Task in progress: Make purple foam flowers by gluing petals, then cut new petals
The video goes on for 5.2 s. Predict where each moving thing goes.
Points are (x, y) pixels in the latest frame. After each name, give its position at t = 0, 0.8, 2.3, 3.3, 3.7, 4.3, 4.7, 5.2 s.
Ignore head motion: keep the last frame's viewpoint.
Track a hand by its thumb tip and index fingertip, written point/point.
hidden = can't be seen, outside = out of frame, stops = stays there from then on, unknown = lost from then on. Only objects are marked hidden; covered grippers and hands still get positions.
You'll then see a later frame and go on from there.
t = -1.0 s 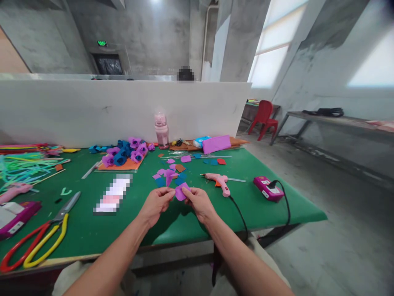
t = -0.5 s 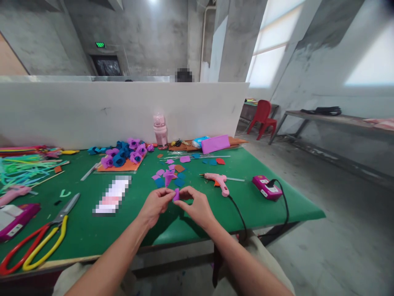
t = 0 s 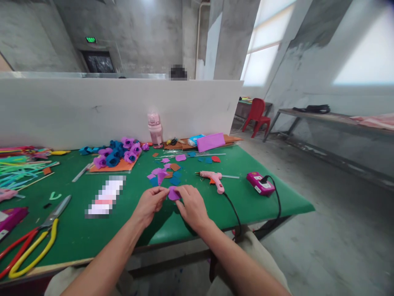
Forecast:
purple foam flower on a thin stem: (161, 176) (168, 176) (170, 178) (171, 178) (172, 178) (157, 174) (175, 179) (169, 171)
purple foam petal: (174, 194) (174, 197) (177, 198) (177, 197) (178, 198) (187, 191) (182, 201) (173, 192)
purple foam petal: (173, 194) (173, 197) (175, 198) (176, 197) (176, 198) (171, 189) (168, 189) (165, 188)
left hand: (172, 189)/(168, 195) (177, 193)/(173, 197) (178, 194)/(177, 198) (178, 196)/(178, 199) (178, 196)/(178, 199) (166, 188)/(162, 185) (181, 196)/(179, 196) (175, 187)/(171, 190)
right hand: (177, 201)/(173, 193) (177, 195)/(171, 197) (179, 196)/(178, 196) (180, 197)/(178, 197) (180, 197)/(178, 197) (192, 187)/(192, 191) (183, 196)/(184, 199) (218, 183)/(222, 185)

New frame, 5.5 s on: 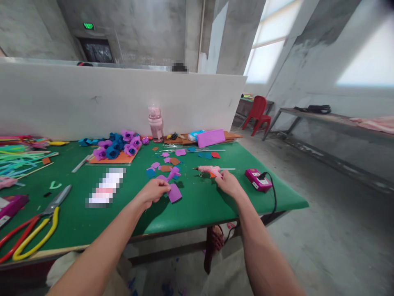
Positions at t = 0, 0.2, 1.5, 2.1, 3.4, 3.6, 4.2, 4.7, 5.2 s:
purple foam flower on a thin stem: (174, 173) (170, 168) (176, 182) stops
purple foam petal: (174, 193) (172, 188) (173, 202) stops
pink hot glue gun: (211, 171) (209, 166) (189, 191) (187, 194) (187, 194) (187, 194) (190, 192) (187, 195) (190, 192)
left hand: (175, 187)/(169, 190) (173, 184)/(168, 186) (168, 199)/(168, 200) stops
right hand: (216, 178)/(216, 176) (214, 177)/(215, 171) (193, 199)/(197, 203) (193, 201)/(197, 207) (192, 202)/(195, 206) (192, 202)/(195, 205) (195, 199)/(197, 203) (193, 202)/(196, 205) (195, 199)/(198, 203)

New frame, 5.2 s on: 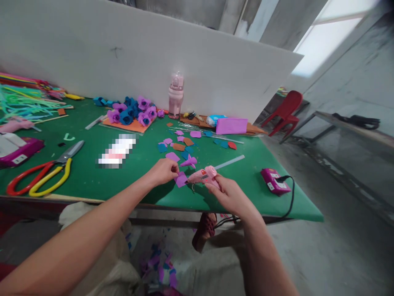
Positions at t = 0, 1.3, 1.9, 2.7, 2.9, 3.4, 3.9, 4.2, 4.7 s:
pink hot glue gun: (204, 175) (208, 173) (205, 174) (208, 173) (209, 173) (200, 177) (197, 177) stops
right hand: (206, 183)/(208, 188) (210, 181)/(211, 185) (207, 182)/(208, 186) (210, 182)/(210, 184) (212, 181)/(213, 185) (203, 185)/(204, 187) (199, 186)/(201, 190) stops

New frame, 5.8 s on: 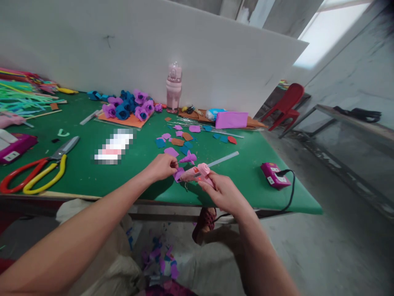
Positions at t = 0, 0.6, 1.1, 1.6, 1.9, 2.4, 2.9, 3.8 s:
purple foam flower on a thin stem: (190, 158) (187, 152) (187, 153) (170, 155) (160, 155) (163, 158) (150, 156) (168, 163)
purple foam petal: (179, 174) (181, 174) (179, 182) (173, 177) (180, 163) (191, 156) (183, 158) (177, 165)
pink hot glue gun: (197, 173) (234, 161) (231, 164) stops
left hand: (175, 170)/(177, 172) (178, 169)/(178, 170) (175, 176)/(175, 177) (158, 172)/(161, 171) (152, 178)/(154, 179) (160, 180)/(162, 175) (158, 183)/(158, 177) (165, 190)/(165, 182)
right hand: (200, 182)/(202, 186) (235, 162)/(236, 170) (200, 169)/(198, 167) (179, 176)/(178, 178) (184, 165)/(182, 168) (198, 159)/(195, 160) (189, 161)/(184, 162) (182, 163)/(175, 170)

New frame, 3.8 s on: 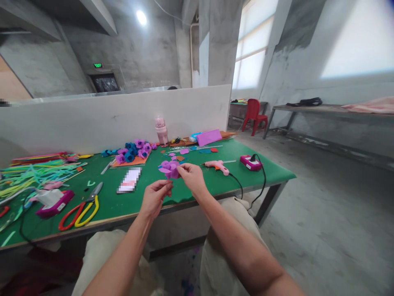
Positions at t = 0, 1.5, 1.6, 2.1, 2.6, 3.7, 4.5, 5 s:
right hand: (177, 167)/(175, 173) (176, 167)/(175, 173) (176, 168)/(175, 173) (176, 168)/(175, 172) (176, 168)/(175, 172) (172, 175)/(168, 172) (168, 180)/(165, 174) (170, 178)/(169, 173)

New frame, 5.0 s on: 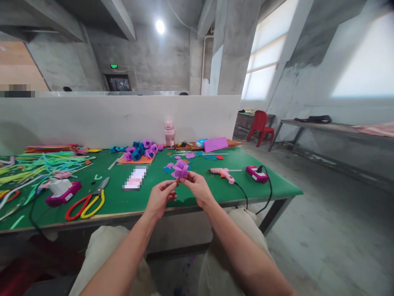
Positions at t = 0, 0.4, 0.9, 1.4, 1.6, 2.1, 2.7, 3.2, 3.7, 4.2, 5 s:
purple foam flower on a thin stem: (180, 170) (176, 175) (175, 177) (175, 177) (175, 177) (177, 174) (175, 178) (173, 179) (168, 175) (171, 175) (162, 173)
pink hot glue gun: (222, 173) (222, 173) (222, 173) (222, 173) (222, 173) (222, 173) (222, 173) (222, 173) (222, 173) (221, 172) (191, 165)
left hand: (177, 184)/(178, 182) (171, 180)/(171, 180) (173, 182)/(171, 183) (173, 182)/(172, 183) (174, 183)/(172, 184) (173, 183)/(172, 183) (176, 185)/(175, 187) (175, 184)/(175, 184) (171, 181)/(168, 181) (171, 181)/(169, 181) (166, 177)/(164, 178)
right hand: (179, 179)/(178, 175) (176, 184)/(173, 179) (175, 187)/(173, 181) (174, 187)/(175, 183) (174, 188)/(175, 184) (177, 185)/(178, 180) (175, 188)/(178, 182) (174, 190)/(177, 182) (193, 175)/(192, 173) (222, 177)/(224, 175) (194, 169)/(192, 169)

